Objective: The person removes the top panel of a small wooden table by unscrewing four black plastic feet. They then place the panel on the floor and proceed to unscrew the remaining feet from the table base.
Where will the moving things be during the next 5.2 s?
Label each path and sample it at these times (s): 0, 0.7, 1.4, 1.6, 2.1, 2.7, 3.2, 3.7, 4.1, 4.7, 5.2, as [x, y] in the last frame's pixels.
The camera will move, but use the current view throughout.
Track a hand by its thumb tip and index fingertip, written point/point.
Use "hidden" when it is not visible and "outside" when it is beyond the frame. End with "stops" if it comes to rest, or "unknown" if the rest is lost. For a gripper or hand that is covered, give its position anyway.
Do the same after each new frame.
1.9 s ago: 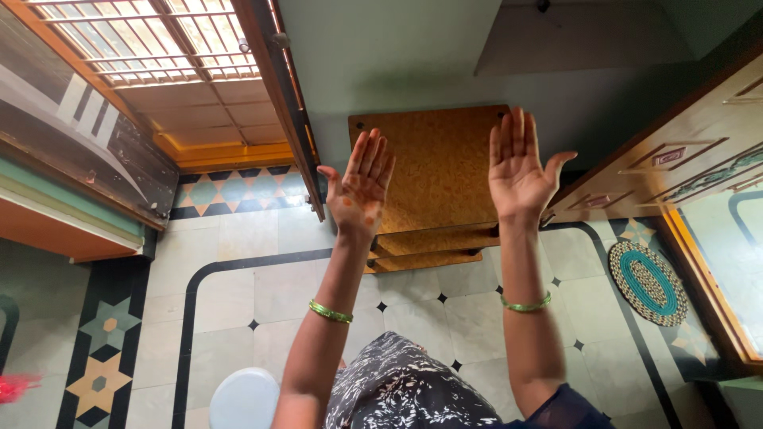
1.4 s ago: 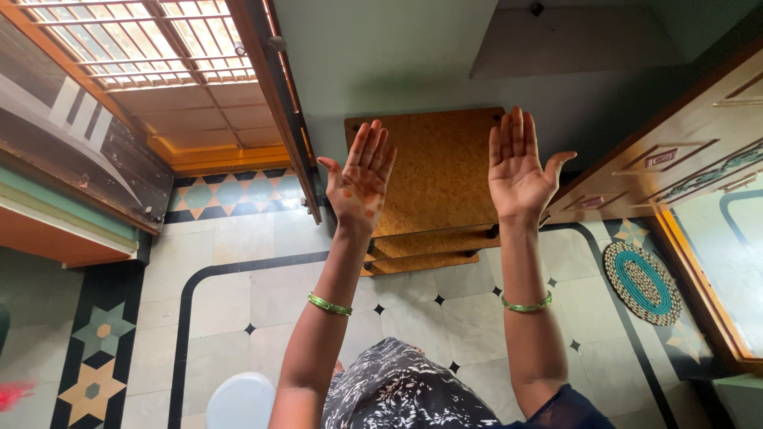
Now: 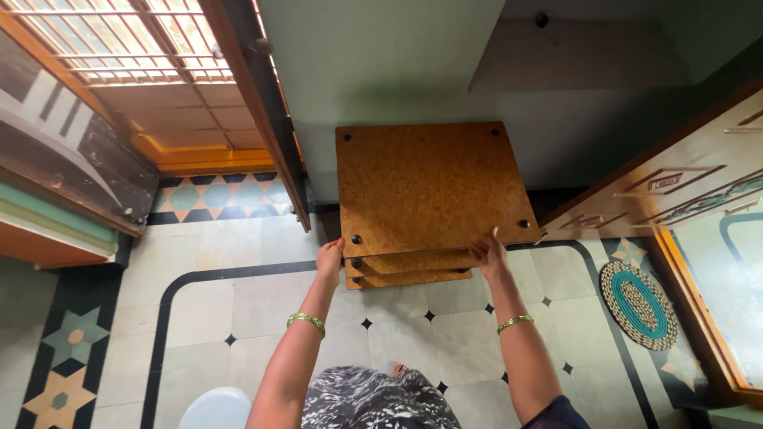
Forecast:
small wooden shelf table: [432, 188] [436, 193] [413, 234] [398, 257] [358, 297] [287, 322] [225, 314] [165, 301] [163, 303] [168, 287] [173, 282]
left hand: [343, 236]/[344, 238] [354, 250]/[347, 251] [320, 293]/[315, 290] [300, 315]/[296, 311] [260, 363]/[256, 359] [183, 409]/[179, 403] [118, 425]/[118, 419] [159, 404]/[110, 397] [189, 395]/[146, 376] [172, 378]/[142, 350] [177, 379]/[152, 343]
right hand: [495, 219]/[479, 226] [474, 239]/[476, 238] [427, 300]/[432, 285] [409, 335]/[418, 321] [375, 382]/[378, 368] [322, 414]/[326, 397] [282, 387]/[287, 384] [239, 359]/[242, 357] [294, 313]/[317, 295] [292, 316]/[314, 314] [292, 323]/[322, 302]

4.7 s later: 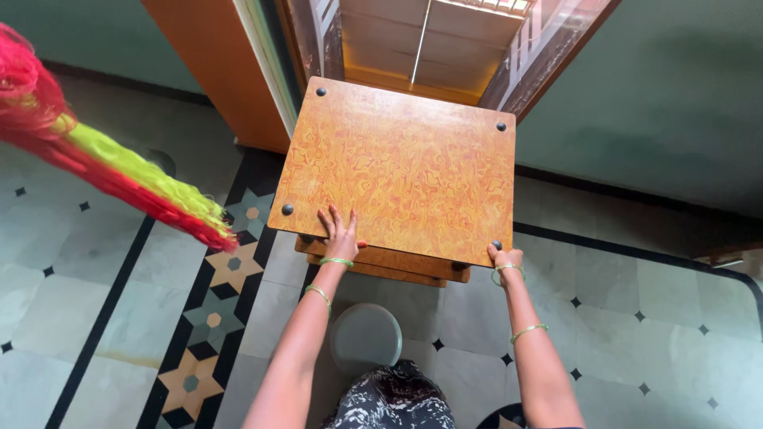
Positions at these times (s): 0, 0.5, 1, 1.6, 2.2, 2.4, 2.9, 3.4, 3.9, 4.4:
left hand: [365, 243]/[355, 211] [363, 247]/[356, 210] [360, 251]/[354, 217] [370, 257]/[361, 224] [372, 258]/[363, 223] [373, 261]/[366, 224] [350, 208]/[348, 199] [330, 151]/[328, 148] [331, 115]/[331, 110] [329, 105]/[331, 105]
right hand: [486, 241]/[498, 248] [483, 246]/[510, 242] [486, 261]/[489, 235] [489, 253]/[494, 241] [482, 239]/[497, 236] [483, 237]/[497, 231] [459, 210]/[468, 193] [379, 161]/[385, 127] [373, 164]/[372, 123] [381, 143]/[373, 124]

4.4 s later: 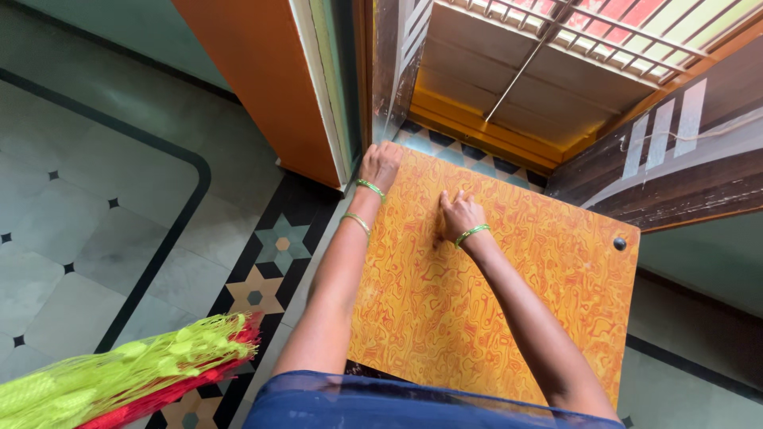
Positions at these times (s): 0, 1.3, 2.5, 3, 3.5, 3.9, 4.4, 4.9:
left hand: [395, 155]/[398, 155] [405, 221]/[371, 179] [406, 222]/[372, 179] [408, 223]/[375, 180] [406, 220]/[373, 177] [384, 163]/[393, 149] [391, 160]/[393, 157] [395, 154]/[382, 156]
right hand: [451, 219]/[446, 190] [383, 161]/[391, 155] [386, 164]/[395, 150] [391, 164]/[392, 158] [401, 164]/[393, 143] [415, 179]/[427, 152] stops

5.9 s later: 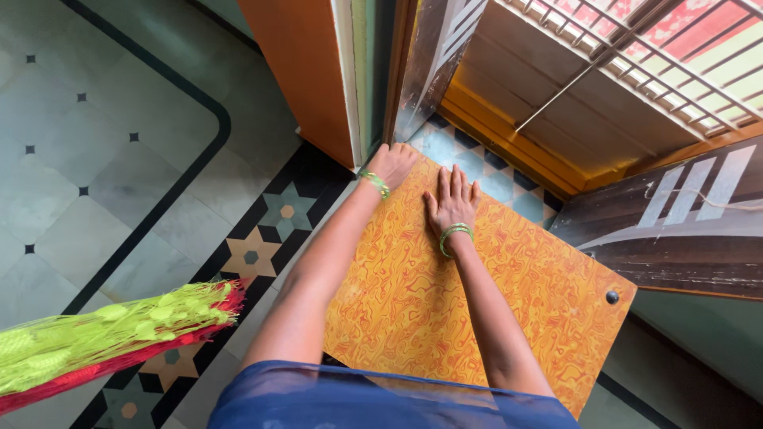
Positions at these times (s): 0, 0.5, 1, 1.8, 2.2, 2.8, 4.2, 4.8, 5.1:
left hand: [405, 165]/[408, 160] [408, 172]/[410, 170] [408, 178]/[408, 165] [404, 167]/[410, 157] [410, 175]/[408, 170] [400, 171]/[405, 167] [410, 220]/[374, 170] [407, 228]/[375, 171] [407, 227]/[374, 171]
right hand: [427, 194]/[445, 169] [427, 194]/[444, 169] [428, 194]/[446, 169] [428, 192]/[447, 168] [427, 192]/[445, 167] [427, 194]/[445, 170] [408, 175]/[404, 161] [411, 173]/[405, 162] [399, 170]/[410, 159]

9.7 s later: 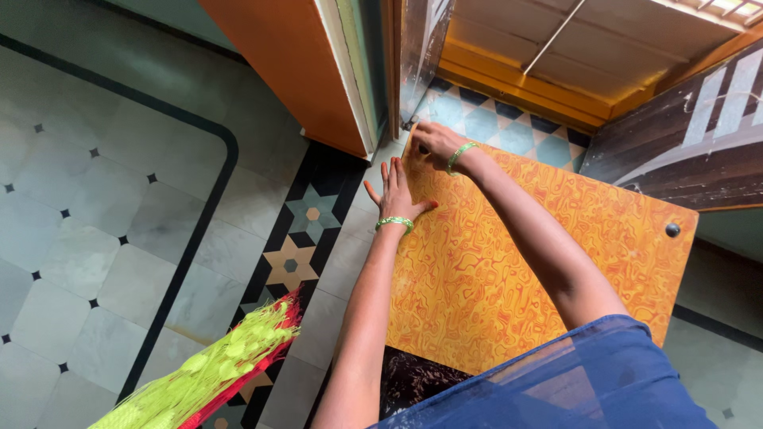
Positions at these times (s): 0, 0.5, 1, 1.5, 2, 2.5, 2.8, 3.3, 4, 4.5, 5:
black plastic screw foot: [423, 150] [423, 149] [422, 147] [430, 139] [438, 130] [520, 220] [504, 221] hidden hidden hidden hidden
left hand: [439, 207]/[394, 159] [439, 208]/[395, 159] [440, 207]/[395, 158] [439, 208]/[395, 159] [438, 207]/[394, 159] [431, 202]/[429, 166] [501, 238]/[499, 206] [569, 262]/[562, 209] [575, 272]/[576, 212] stops
right hand: [431, 162]/[419, 144] [430, 159]/[414, 139] [430, 160]/[416, 144] [431, 154]/[417, 146] [438, 142]/[435, 131] [519, 224]/[526, 222] [522, 239]/[526, 236] [633, 232]/[656, 228] [630, 235]/[644, 230] [648, 237]/[644, 224] [635, 233]/[641, 223]

